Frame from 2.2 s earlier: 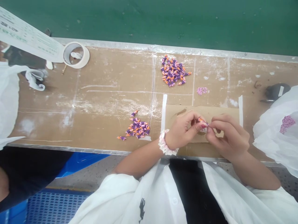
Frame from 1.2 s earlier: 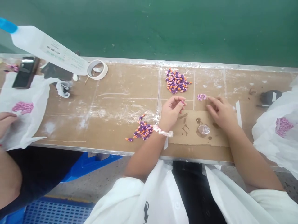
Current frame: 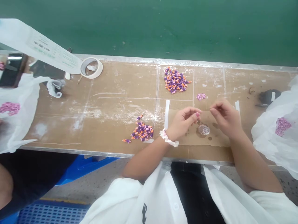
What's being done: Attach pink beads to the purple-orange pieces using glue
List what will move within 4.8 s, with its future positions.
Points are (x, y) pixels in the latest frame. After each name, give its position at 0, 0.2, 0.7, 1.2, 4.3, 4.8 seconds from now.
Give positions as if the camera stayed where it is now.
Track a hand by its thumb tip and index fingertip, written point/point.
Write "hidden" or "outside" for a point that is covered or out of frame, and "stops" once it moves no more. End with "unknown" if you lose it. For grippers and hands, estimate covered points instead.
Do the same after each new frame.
thin glue applicator stick: (207, 111) (206, 120) (207, 124) (208, 127) hidden (207, 125)
left hand: (204, 115)/(201, 115) (209, 123)/(208, 124) (208, 124)/(204, 127) (206, 128)/(206, 130) (145, 119)/(141, 118) (171, 106)/(170, 108)
right hand: (210, 109)/(210, 112) (209, 121)/(210, 123) (208, 127)/(209, 124) (208, 128)/(214, 126) unknown

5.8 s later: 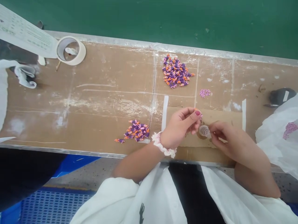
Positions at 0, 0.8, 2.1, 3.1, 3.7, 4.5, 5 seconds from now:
thin glue applicator stick: (208, 130) (213, 131) (211, 129) (214, 129) (215, 129) (216, 131) (216, 134)
purple-orange piece: (201, 117) (202, 119) (208, 125) (210, 126) (209, 125) (210, 126) (211, 128)
left hand: (207, 111)/(199, 119) (207, 112)/(200, 122) (217, 122)/(204, 131) (216, 125)/(206, 131) (219, 128)/(205, 132) (220, 128)/(205, 132) (219, 130)/(205, 134)
right hand: (213, 135)/(212, 136) (216, 133)/(219, 137) (214, 130)/(214, 139) (214, 130)/(214, 134) (214, 128)/(215, 134) (215, 129)/(215, 136) (216, 132)/(214, 139)

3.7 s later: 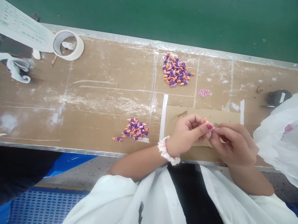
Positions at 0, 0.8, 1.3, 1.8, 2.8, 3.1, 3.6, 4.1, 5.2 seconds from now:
thin glue applicator stick: (214, 128) (215, 130) (215, 133) (208, 117) (201, 97) (205, 98) (212, 118) (211, 122) (212, 126)
left hand: (218, 127)/(204, 131) (220, 126)/(205, 131) (219, 129)/(204, 133) (220, 128)/(205, 132) (186, 102)/(188, 99) (190, 104)/(190, 102) (215, 123)/(212, 126) (214, 124)/(209, 128) (218, 125)/(209, 128)

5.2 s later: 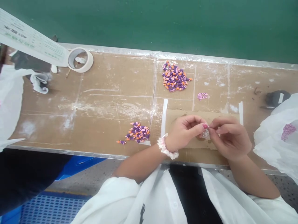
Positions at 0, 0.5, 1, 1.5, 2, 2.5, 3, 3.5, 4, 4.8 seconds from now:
thin glue applicator stick: (209, 128) (208, 128) (209, 128) (209, 128) (205, 131) (203, 132) (205, 133) (207, 132) (217, 128) (217, 132)
purple-orange piece: hidden hidden hidden hidden hidden hidden hidden (159, 122) (213, 126) (213, 126)
left hand: (213, 126)/(206, 130) (208, 126)/(205, 132) (211, 127)/(205, 132) (209, 126)/(205, 132) (198, 111)/(195, 118) (196, 115)/(195, 115) (139, 127)/(140, 129) (159, 124)/(156, 127) (221, 121)/(208, 128) (225, 126)/(206, 131)
right hand: (209, 130)/(217, 138) (208, 130)/(211, 136) (208, 131)/(214, 135) (209, 130)/(215, 130) (211, 136)/(209, 138) (209, 136)/(206, 138) (208, 137)/(206, 138) (211, 133)/(211, 137) (217, 131)/(225, 134) (218, 134)/(222, 139)

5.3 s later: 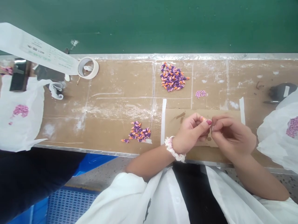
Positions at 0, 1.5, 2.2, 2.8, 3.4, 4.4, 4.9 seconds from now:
thin glue applicator stick: (211, 126) (207, 114) (211, 121) (215, 124) hidden (201, 127) (204, 129)
left hand: (217, 121)/(202, 127) (208, 115)/(206, 115) (215, 121)/(209, 125) (214, 124)/(212, 128) (211, 128)/(214, 130) (130, 119)/(133, 118) (135, 121)/(138, 122)
right hand: (213, 128)/(215, 132) (208, 111)/(208, 114) (213, 124)/(213, 125) (217, 126)/(219, 126) (216, 128)/(219, 126) (206, 135)/(200, 129) (209, 136)/(206, 133)

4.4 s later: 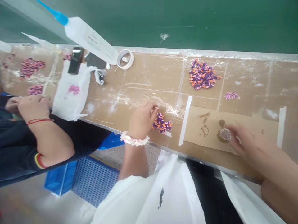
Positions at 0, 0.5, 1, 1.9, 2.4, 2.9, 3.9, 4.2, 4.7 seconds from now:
thin glue applicator stick: (227, 131) (231, 133) (252, 140) (253, 139) (250, 138) (247, 137) (247, 136) (245, 136) (238, 103)
purple-orange piece: hidden hidden (235, 134) (247, 134) (243, 131) (242, 130) (244, 128) (241, 125) hidden
left hand: (155, 109)/(157, 109) (158, 112)/(160, 114) (241, 140)/(233, 135) (257, 131)/(247, 130) (257, 132)/(245, 127) (254, 130)/(243, 124) (263, 129)/(244, 126) (257, 126)/(240, 124) (214, 83)/(205, 70)
right hand: (232, 139)/(225, 132) (236, 141)/(233, 137) (255, 145)/(272, 154) (253, 144)/(265, 146) (251, 142)/(259, 146) (248, 142)/(256, 143) (249, 139)/(254, 145) (249, 135)/(250, 143) (242, 110)/(237, 106)

